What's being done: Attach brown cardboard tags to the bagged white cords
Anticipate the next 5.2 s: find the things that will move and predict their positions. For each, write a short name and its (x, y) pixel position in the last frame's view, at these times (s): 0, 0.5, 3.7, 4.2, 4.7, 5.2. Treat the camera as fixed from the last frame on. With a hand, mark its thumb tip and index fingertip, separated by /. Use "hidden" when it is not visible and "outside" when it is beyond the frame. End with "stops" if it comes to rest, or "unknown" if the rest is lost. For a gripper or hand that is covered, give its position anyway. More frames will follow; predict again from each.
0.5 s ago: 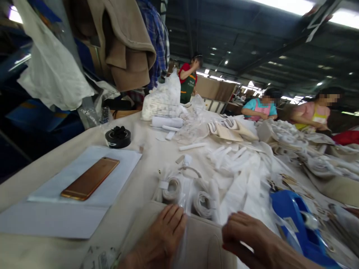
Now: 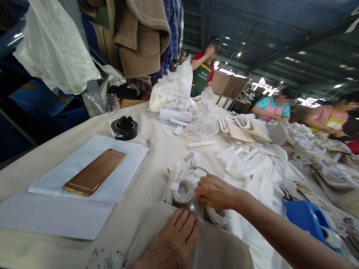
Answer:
brown cardboard tag with string: hidden hidden hidden hidden outside (344, 249)
right hand: (200, 200)/(203, 202) (199, 197)/(198, 183) (342, 223)/(350, 219) outside outside outside/(325, 227)

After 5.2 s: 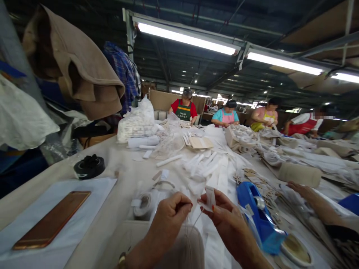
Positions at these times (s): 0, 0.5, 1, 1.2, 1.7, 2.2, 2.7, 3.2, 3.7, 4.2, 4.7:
brown cardboard tag with string: (210, 198) (200, 213) (189, 245) (187, 250) (190, 247) (180, 256) (182, 268) (185, 242) (197, 241) (203, 254) (201, 208)
left hand: (191, 207)/(191, 212) (201, 223)/(199, 207) (202, 225)/(191, 232) (199, 226)/(191, 232) (199, 227)/(198, 228) (187, 223)/(191, 212) (196, 245)/(202, 237) (194, 214)/(196, 218) (204, 201)/(201, 207) (216, 203)/(211, 206) (195, 198)/(193, 202)
right hand: (215, 207)/(208, 191) (214, 215)/(205, 197) (206, 228)/(203, 209) (203, 232)/(203, 224) (204, 231)/(203, 225) (207, 230)/(203, 224) (214, 236)/(210, 228) (217, 241)/(217, 236) (213, 239)/(217, 238) (213, 265)/(210, 240) (189, 231)/(181, 227)

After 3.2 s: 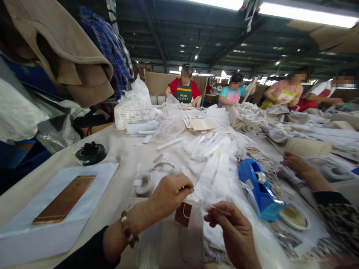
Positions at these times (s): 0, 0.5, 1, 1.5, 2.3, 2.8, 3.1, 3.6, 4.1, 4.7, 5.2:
brown cardboard tag with string: (183, 214) (193, 214) (193, 227) (197, 184) (199, 161) (189, 165) (189, 165) (182, 161) (175, 154) stops
left hand: (191, 190)/(193, 194) (198, 176)/(195, 182) (209, 177)/(204, 181) (188, 174)/(186, 179) (167, 170)/(170, 171) (166, 167)/(171, 168) (168, 168)/(172, 171) (168, 166)/(171, 168) (166, 160)/(169, 161) (168, 158)/(168, 156) (167, 159)/(169, 156)
right hand: (214, 212)/(215, 209) (210, 211)/(215, 210) (209, 233)/(207, 212) (183, 205)/(177, 202) (182, 150)/(182, 154) (174, 167)/(171, 169) (175, 165)/(172, 167) (175, 161)/(174, 159) (177, 146)/(173, 155) (168, 153)/(169, 160) (172, 150)/(175, 155)

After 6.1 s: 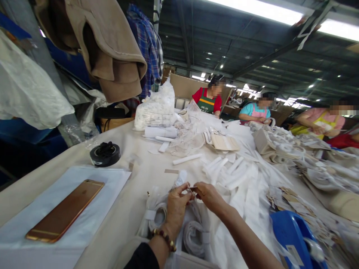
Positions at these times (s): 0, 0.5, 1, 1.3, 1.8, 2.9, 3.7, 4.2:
brown cardboard tag with string: (194, 190) (193, 191) (197, 195) (194, 190) (195, 191) (204, 182) (199, 187) (202, 187)
left hand: (191, 194)/(190, 184) (189, 191)/(191, 190) (187, 192)/(190, 194) (184, 190)/(188, 194) (186, 193)/(190, 194) (186, 197)/(193, 191) (185, 197)/(190, 199) (190, 196)/(193, 199)
right hand: (197, 192)/(195, 197) (192, 195)/(192, 194) (196, 186)/(190, 186) (198, 186)/(194, 190) (201, 197)/(197, 187) (202, 188)/(202, 192) (198, 194)/(198, 197) (201, 194)/(201, 197)

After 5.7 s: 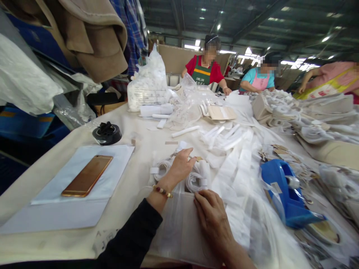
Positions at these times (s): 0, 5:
brown cardboard tag with string: (198, 159) (213, 158)
left hand: (193, 157)/(193, 149) (206, 215)/(221, 192)
right hand: (199, 203)/(193, 196) (281, 227)/(264, 220)

